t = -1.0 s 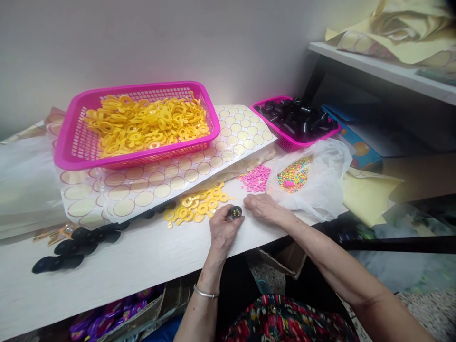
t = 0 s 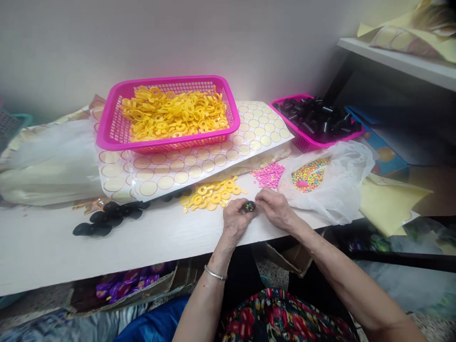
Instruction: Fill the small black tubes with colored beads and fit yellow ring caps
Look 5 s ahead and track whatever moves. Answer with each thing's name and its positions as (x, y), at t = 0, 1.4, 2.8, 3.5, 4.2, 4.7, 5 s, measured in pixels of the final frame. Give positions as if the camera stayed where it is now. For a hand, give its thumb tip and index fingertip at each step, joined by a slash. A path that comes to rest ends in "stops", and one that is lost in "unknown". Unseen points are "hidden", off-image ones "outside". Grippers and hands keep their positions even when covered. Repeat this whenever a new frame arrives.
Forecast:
left hand: (254, 212)/(251, 205) (253, 214)/(251, 205) (247, 204)/(252, 203) (251, 203)/(252, 202) (251, 198)/(252, 208) (248, 201)/(252, 204) (261, 224)/(262, 208)
right hand: (258, 203)/(256, 206) (237, 194)/(240, 192) (253, 210)/(254, 207) (251, 211)/(250, 211) (249, 209)/(248, 210) (250, 208)/(251, 210) (257, 214)/(256, 211)

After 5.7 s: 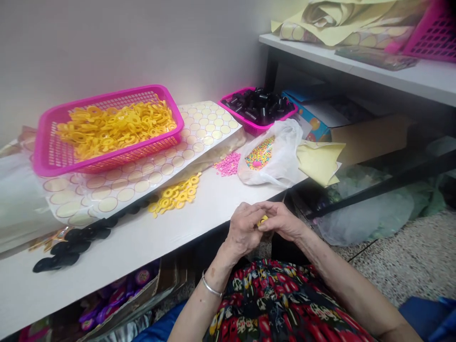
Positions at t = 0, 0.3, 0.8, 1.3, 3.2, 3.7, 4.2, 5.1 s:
small black tube: hidden hidden hidden hidden (96, 240) (130, 228) (164, 215) (249, 161)
left hand: (265, 223)/(270, 220) (266, 226)/(273, 224) (239, 228)/(245, 212) (186, 205)/(187, 203) (112, 235)/(95, 237) unknown
right hand: (262, 230)/(253, 211) (265, 228)/(259, 214) (255, 227)/(249, 216) (258, 207)/(256, 208) (249, 191)/(253, 192) (250, 193)/(253, 193) (255, 164)/(255, 166) (256, 156)/(253, 154)

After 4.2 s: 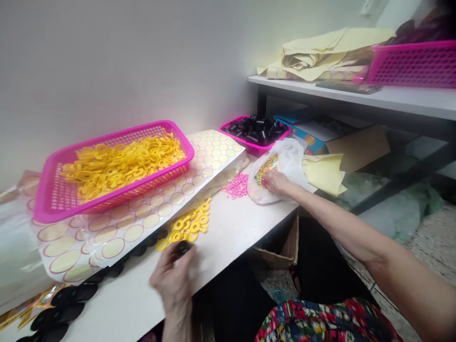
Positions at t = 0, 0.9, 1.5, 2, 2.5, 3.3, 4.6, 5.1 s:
small black tube: (182, 250) (261, 179) (263, 180) (237, 211) (237, 220) stops
left hand: (190, 248)/(177, 243) (269, 183)/(265, 177) (273, 183)/(270, 178) (244, 214)/(241, 207) (243, 222)/(239, 213) stops
right hand: (266, 182)/(266, 184) (266, 173)/(262, 172) (268, 177)/(265, 179) (260, 177)/(257, 178) (209, 209)/(203, 209) (249, 212)/(247, 211) (246, 194)/(246, 197) (246, 199)/(247, 203)

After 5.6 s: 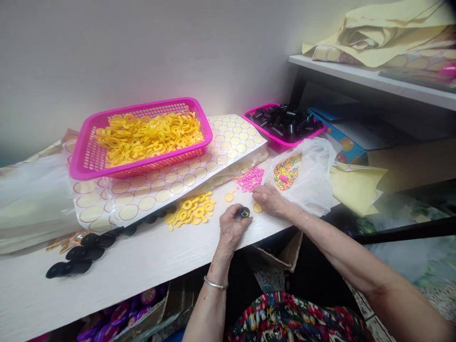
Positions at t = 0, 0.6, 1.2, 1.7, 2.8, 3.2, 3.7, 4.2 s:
yellow ring cap: (258, 208) (258, 208) (258, 208) hidden (257, 209) (274, 227) (272, 242) (276, 221)
left hand: (249, 218)/(245, 209) (249, 218)/(245, 209) (250, 217)/(244, 207) (249, 218)/(247, 207) (251, 218)/(245, 208) (255, 224)/(250, 215) (272, 238)/(270, 242) (252, 218)/(247, 211)
right hand: (256, 198)/(257, 201) (258, 197)/(258, 200) (253, 199)/(254, 202) (246, 210)/(245, 214) (259, 213)/(260, 213) (280, 222)/(275, 224) (271, 250)/(269, 247) (275, 228)/(273, 219)

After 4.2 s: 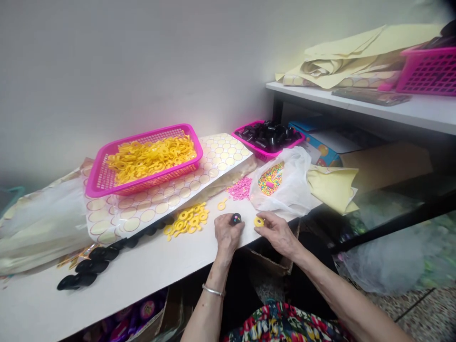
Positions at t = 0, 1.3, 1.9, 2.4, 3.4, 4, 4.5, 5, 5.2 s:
yellow ring cap: (259, 222) (254, 216) (254, 215) (254, 216) (253, 220) (253, 219) (266, 241) (294, 251) (298, 253)
left hand: (242, 223)/(238, 217) (253, 212)/(256, 217) (251, 212)/(254, 213) (252, 212)/(253, 217) (256, 214)/(254, 220) (251, 212)/(252, 222) (273, 248)/(270, 236) (307, 264)/(302, 250) (314, 266)/(305, 251)
right hand: (258, 228)/(256, 220) (251, 222)/(248, 216) (250, 218)/(248, 213) (249, 221)/(248, 216) (246, 224)/(251, 219) (248, 221)/(254, 218) (271, 234)/(269, 235) (305, 243)/(293, 241) (319, 279)/(298, 240)

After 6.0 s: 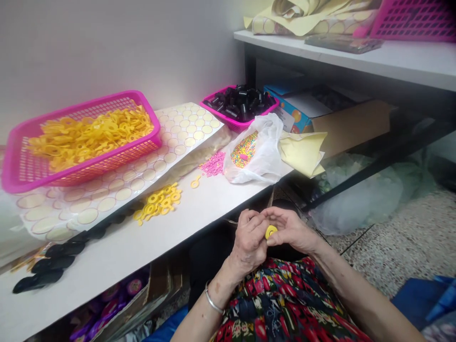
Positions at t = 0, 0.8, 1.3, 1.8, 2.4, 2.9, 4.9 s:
yellow ring cap: (271, 232) (251, 225) (232, 215) (231, 212) (246, 218) hidden hidden
left hand: (271, 236)/(275, 227) (254, 230)/(257, 223) (233, 218)/(237, 214) (236, 217)/(235, 213) (176, 201)/(175, 199) (196, 172)/(200, 169) unknown
right hand: (269, 244)/(262, 218) (245, 231)/(244, 218) (223, 226)/(224, 212) (231, 219)/(228, 207) (253, 221)/(246, 221) (246, 217)/(244, 215) (243, 164)/(241, 165)

